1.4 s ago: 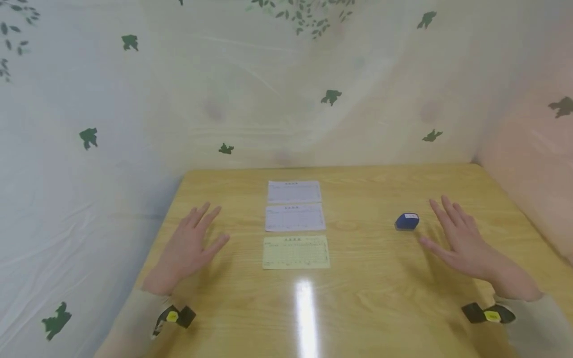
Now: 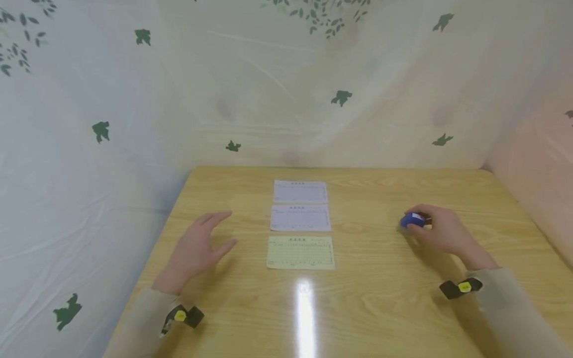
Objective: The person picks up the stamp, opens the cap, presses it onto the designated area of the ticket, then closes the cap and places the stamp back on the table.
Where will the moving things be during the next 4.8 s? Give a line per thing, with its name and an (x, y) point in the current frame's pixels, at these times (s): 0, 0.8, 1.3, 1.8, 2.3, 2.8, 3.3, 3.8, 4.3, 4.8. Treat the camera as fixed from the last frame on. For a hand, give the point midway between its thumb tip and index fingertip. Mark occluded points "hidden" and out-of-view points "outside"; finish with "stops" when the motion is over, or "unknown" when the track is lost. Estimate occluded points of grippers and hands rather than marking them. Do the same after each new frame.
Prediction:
blue stamp: (413, 220) (394, 209) (370, 209) (359, 214) (363, 216) (363, 220) (365, 222) (366, 222) (384, 214) (392, 211)
gray stamp cap: hidden (381, 214) (356, 212) (344, 214) (347, 217) (348, 221) (349, 221) (345, 222) (326, 215) (304, 223)
left hand: (234, 227) (266, 223) (324, 217) (351, 217) (355, 222) (355, 226) (355, 227) (350, 228) (330, 222) (309, 227)
right hand: (407, 221) (389, 212) (367, 210) (355, 217) (359, 219) (360, 224) (361, 226) (365, 224) (381, 215) (389, 212)

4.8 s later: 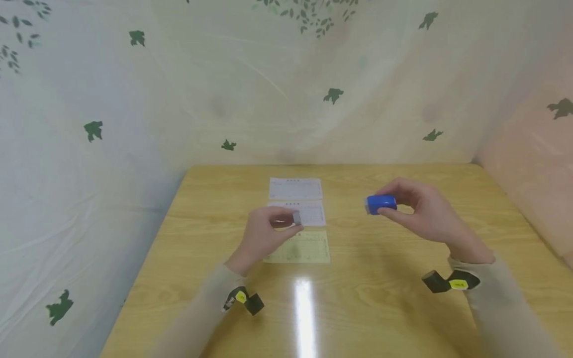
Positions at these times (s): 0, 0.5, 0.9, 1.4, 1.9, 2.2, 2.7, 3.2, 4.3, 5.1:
gray stamp cap: (297, 218) (287, 223) (291, 224) (294, 223) (311, 229) (318, 231) (343, 244) (347, 252) (347, 257) (347, 257)
left hand: (302, 222) (290, 227) (293, 227) (297, 228) (316, 231) (323, 233) (349, 247) (353, 255) (353, 259) (351, 255)

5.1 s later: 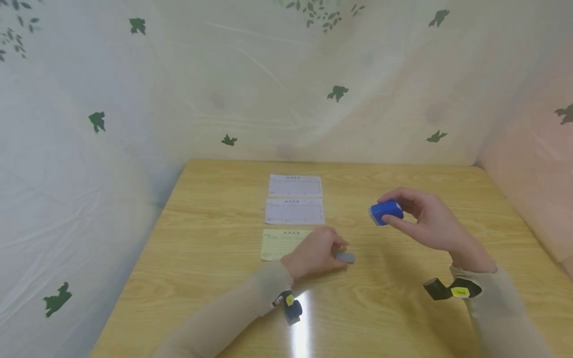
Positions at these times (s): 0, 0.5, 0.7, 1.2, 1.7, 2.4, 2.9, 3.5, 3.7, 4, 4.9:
blue stamp: (387, 211) (381, 211) (380, 211) (382, 211) (382, 211) (386, 213) (389, 214) (389, 214) (389, 215) (385, 213) (329, 175)
left hand: (350, 256) (331, 240) (321, 238) (286, 220) (264, 210) (276, 193) (285, 184) stops
right hand: (380, 211) (376, 211) (375, 211) (377, 212) (377, 212) (381, 215) (383, 215) (384, 215) (385, 215) (381, 214) (325, 174)

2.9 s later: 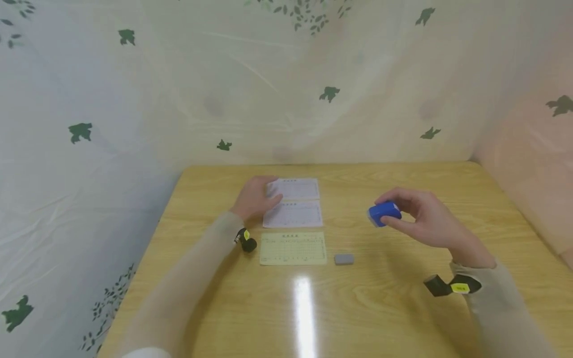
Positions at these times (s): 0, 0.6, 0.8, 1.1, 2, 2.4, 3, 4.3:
blue stamp: (385, 212) (386, 212) (386, 213) (382, 212) (324, 176) (312, 182) (313, 184) (310, 188)
right hand: (380, 213) (381, 213) (381, 213) (377, 212) (321, 175) (309, 183) (310, 186) (307, 189)

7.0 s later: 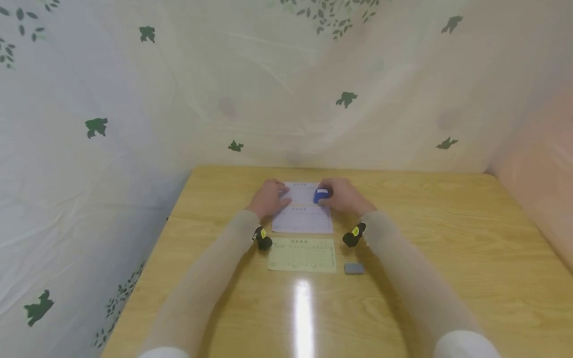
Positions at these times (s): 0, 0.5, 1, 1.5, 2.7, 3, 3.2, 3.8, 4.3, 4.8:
blue stamp: (321, 195) (323, 186) (327, 182) (331, 182) (336, 183) (336, 185) (336, 185) (334, 188) (334, 194) (329, 207)
right hand: (318, 199) (319, 191) (324, 185) (329, 184) (333, 185) (332, 187) (332, 188) (331, 191) (330, 197) (325, 211)

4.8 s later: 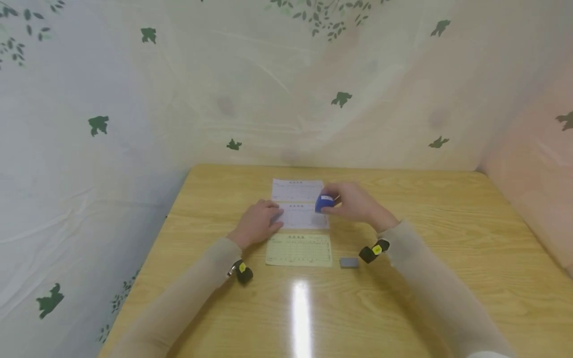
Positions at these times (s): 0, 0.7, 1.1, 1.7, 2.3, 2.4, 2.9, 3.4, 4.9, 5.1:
blue stamp: (325, 203) (323, 215) stops
right hand: (321, 207) (319, 219) stops

